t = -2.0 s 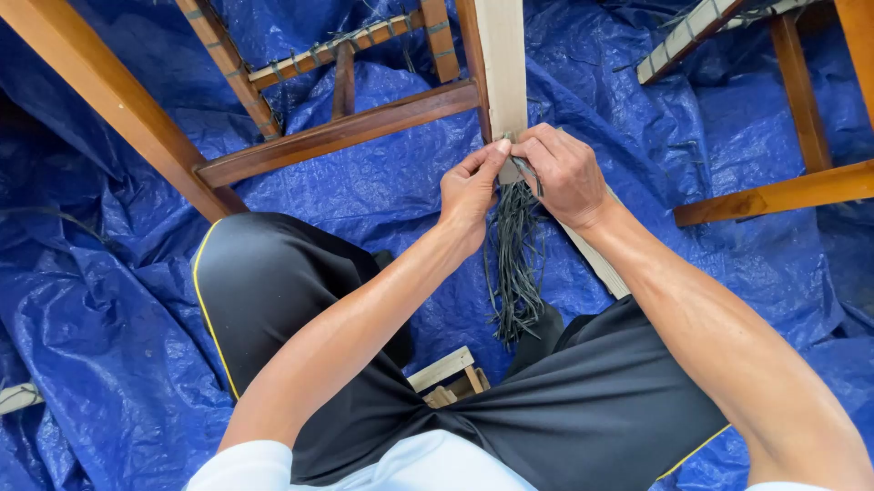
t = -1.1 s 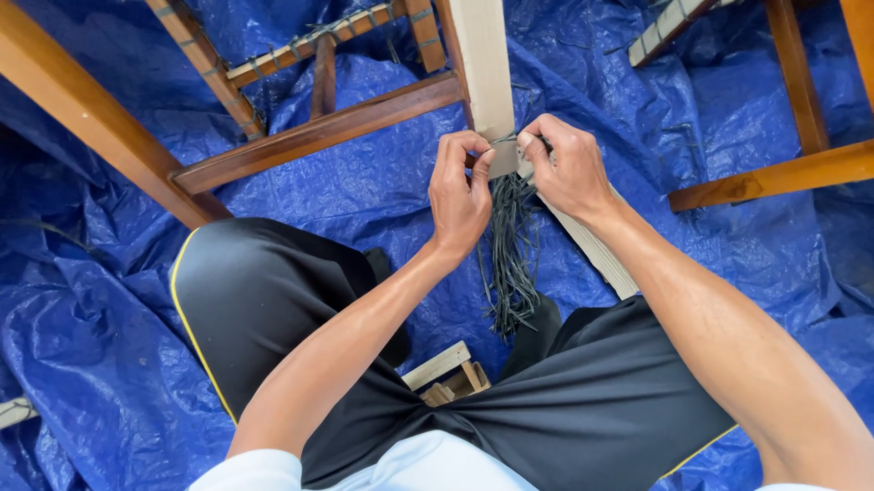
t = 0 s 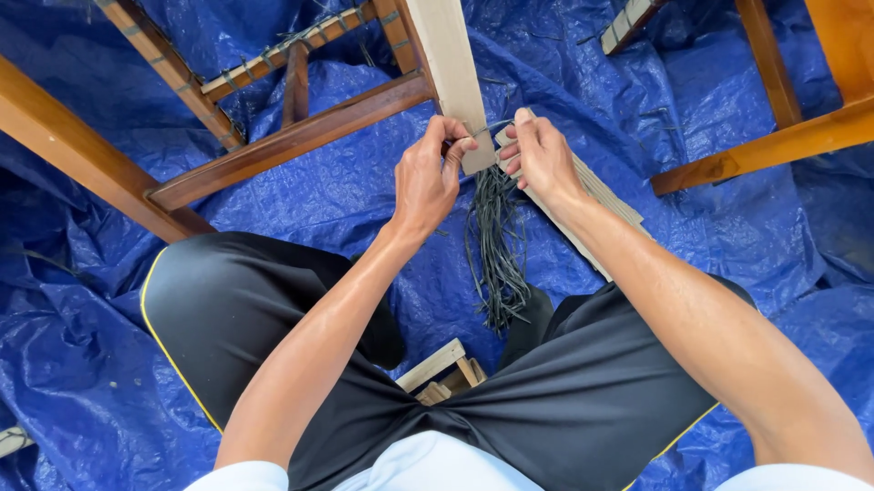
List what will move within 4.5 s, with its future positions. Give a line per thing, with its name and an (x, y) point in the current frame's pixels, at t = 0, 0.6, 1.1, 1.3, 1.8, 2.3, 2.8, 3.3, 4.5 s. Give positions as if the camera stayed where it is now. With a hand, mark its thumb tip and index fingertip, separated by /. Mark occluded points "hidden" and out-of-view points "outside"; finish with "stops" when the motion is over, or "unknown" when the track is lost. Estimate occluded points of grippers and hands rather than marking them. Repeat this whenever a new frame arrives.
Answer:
dark gray tie strip: (488, 128) (486, 128) (486, 135) (485, 135) (485, 134) (477, 133) (478, 133) (467, 132) (483, 136)
dark gray tie strip: hidden hidden hidden hidden hidden hidden hidden (530, 174) (531, 113)
left hand: (467, 139)/(458, 136) (469, 143)/(460, 142) (475, 145)/(465, 145) (475, 147)/(464, 145) (471, 147)/(464, 147) (463, 145)/(455, 131) (454, 142)/(442, 130) (435, 118)/(427, 111) (403, 111)/(403, 108)
right hand: (522, 113)/(509, 136) (534, 118)/(550, 122) (499, 125)/(494, 131) (499, 118)/(494, 126) (496, 117)/(492, 125) (499, 113)/(493, 122) (507, 113)/(499, 127) (524, 202)/(531, 197) (547, 128)/(548, 141)

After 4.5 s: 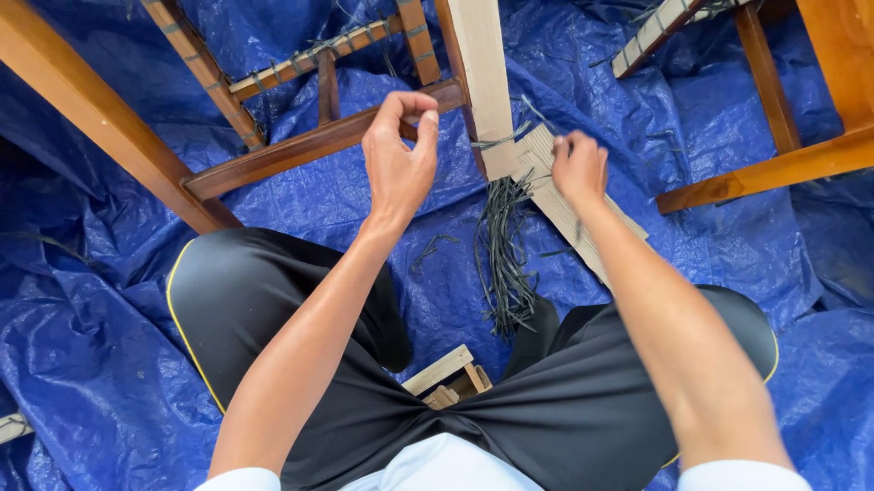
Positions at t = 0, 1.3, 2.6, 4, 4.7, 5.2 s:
dark gray tie strip: (496, 142) (496, 142) (504, 136) hidden (524, 135) (524, 135)
dark gray tie strip: (545, 123) (526, 92) (528, 132) (543, 119) (524, 103) (522, 97)
left hand: (431, 111)/(431, 108) (444, 121)/(442, 123) (478, 135)/(472, 130) (539, 115)/(533, 109) (505, 82)/(521, 58) (510, 90)/(516, 87)
right hand: (560, 138)/(560, 151) (532, 87)/(534, 80) (525, 113)/(514, 102) (533, 124)/(514, 114) (538, 89)/(524, 107) (536, 102)/(539, 94)

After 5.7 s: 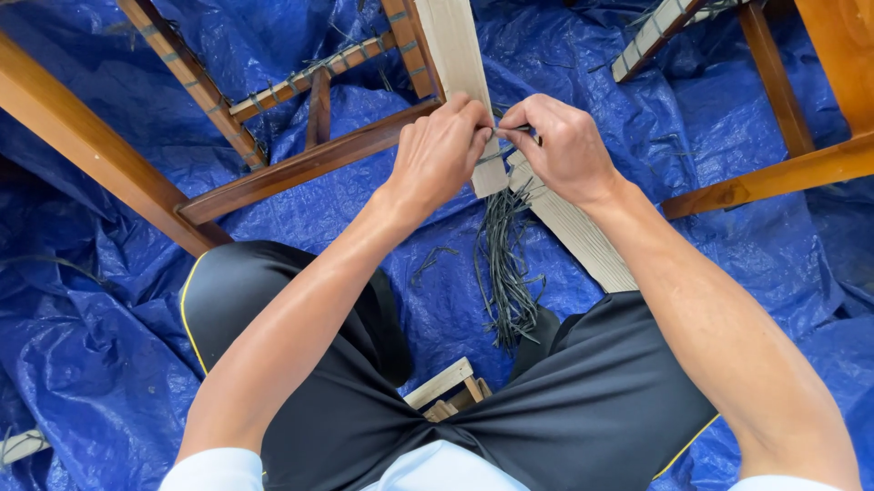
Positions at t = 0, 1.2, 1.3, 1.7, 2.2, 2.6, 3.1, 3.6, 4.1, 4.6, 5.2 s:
dark gray tie strip: (497, 130) (499, 118) (496, 122) (496, 125) (494, 122) (489, 124) (496, 111) (498, 107) (485, 120) (480, 122) (480, 128)
left hand: (488, 130)/(481, 129) (496, 146)/(483, 149) (488, 139)/(470, 139) (480, 137)/(458, 137) (480, 134)/(461, 131) (479, 130)/(459, 133) (514, 112)/(500, 106) (488, 124)/(486, 101) (477, 134)/(469, 123) (472, 130)/(463, 123) (467, 126)/(458, 110)
right hand: (506, 132)/(512, 124) (515, 90)/(518, 96) (521, 88)/(525, 98) (519, 112)/(538, 128) (500, 114)/(502, 123) (503, 113)/(510, 122) (495, 113)/(490, 113) (490, 119)/(481, 116) (488, 112)/(485, 114) (487, 114)/(491, 108) (489, 126)/(489, 127)

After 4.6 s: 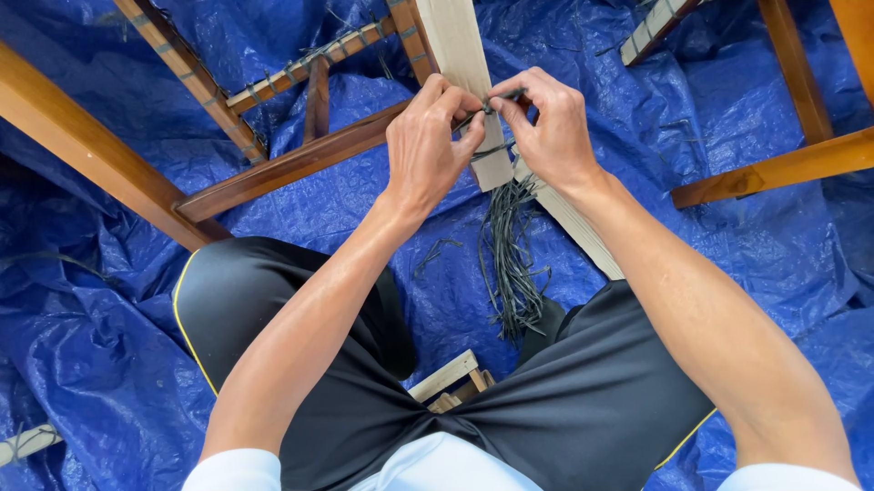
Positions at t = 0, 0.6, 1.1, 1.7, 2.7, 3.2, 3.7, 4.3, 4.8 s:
dark gray tie strip: (488, 108) (488, 114) (488, 119) (488, 119) (491, 127) (494, 122) (503, 127) stops
dark gray tie strip: hidden hidden hidden hidden hidden hidden hidden (518, 253) (594, 218)
left hand: (479, 117)/(469, 109) (474, 112)/(464, 96) (490, 138)/(482, 133) (489, 134)/(480, 109) (488, 142)/(462, 125) (477, 142)/(468, 126) (525, 245)/(516, 234) (504, 270)/(517, 257) (573, 226)/(583, 222)
right hand: (495, 99)/(499, 93) (497, 112)/(497, 112) (498, 119)/(499, 121) (496, 116)/(496, 129) (494, 107)/(507, 116) (510, 91)/(526, 97) (594, 90)/(598, 102) (587, 132)/(598, 131) (568, 128)/(559, 156)

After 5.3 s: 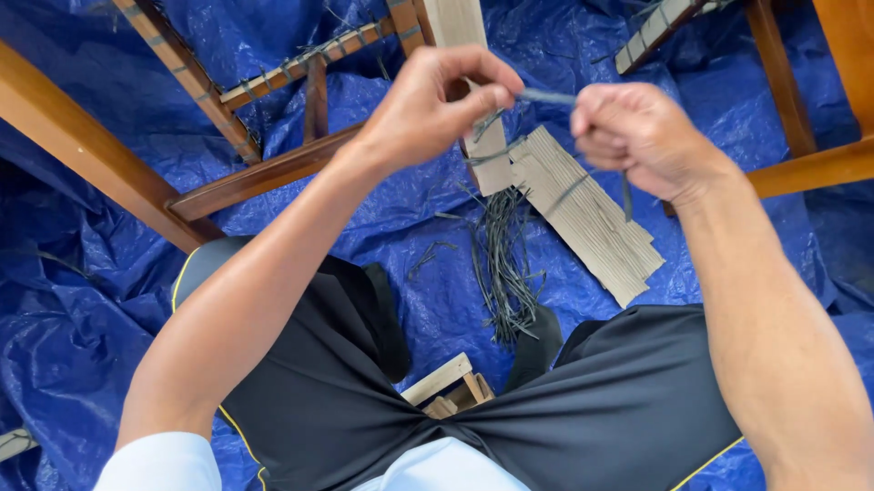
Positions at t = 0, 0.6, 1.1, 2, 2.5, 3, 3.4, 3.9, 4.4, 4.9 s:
dark gray tie strip: (553, 98) (630, 1) (643, 53) (602, 74) (620, 99) (583, 6) (500, 32) (513, 48) (527, 85) (501, 55)
left hand: (504, 92)/(513, 89) (553, 156)/(553, 129) (597, 128)/(589, 130) (594, 120)/(590, 69) (554, 175)/(547, 177) (475, 127)/(472, 122) (425, 65)/(441, 36) (396, 95)/(410, 90) (429, 124)/(424, 124) (439, 123)/(432, 121)
right hand: (581, 109)/(580, 144) (646, 19)/(627, 40) (657, 40)/(636, 45) (604, 79)/(579, 100) (676, 35)/(629, 67) (645, 29)/(631, 44) (483, 37)/(480, 28) (534, 30)/(535, 27) (548, 66)/(508, 69) (505, 42)/(500, 43)

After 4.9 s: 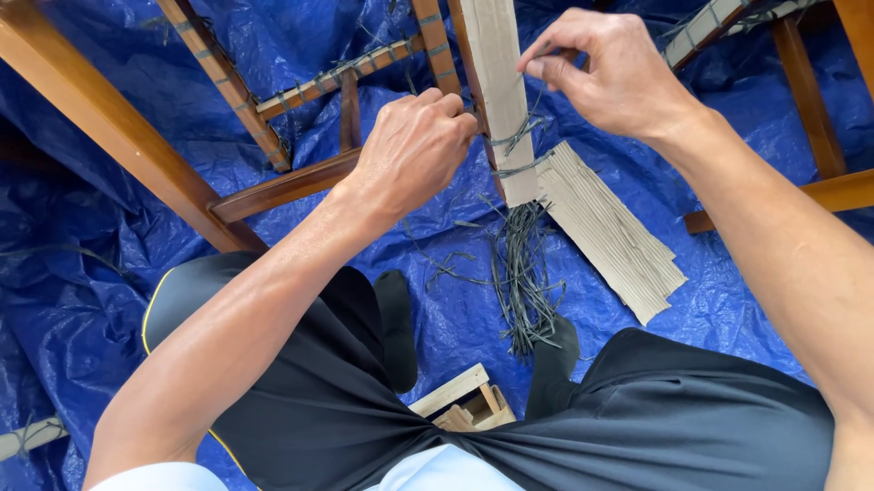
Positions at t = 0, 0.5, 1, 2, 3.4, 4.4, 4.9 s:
dark gray tie strip: (530, 71) (520, 94) (543, 108) (508, 107) (509, 98) (508, 100) (498, 101)
left hand: (467, 134)/(460, 133) (492, 142)/(481, 135) (546, 109)/(529, 94) (485, 71)/(486, 88) (481, 95)/(491, 90) (483, 93)/(479, 95) (479, 93)/(475, 95)
right hand: (535, 58)/(530, 59) (523, 110)/(523, 95) (521, 117)/(512, 101) (505, 105)/(503, 113) (533, 118)/(545, 115) (533, 104)/(538, 94) (515, 99)/(528, 98)

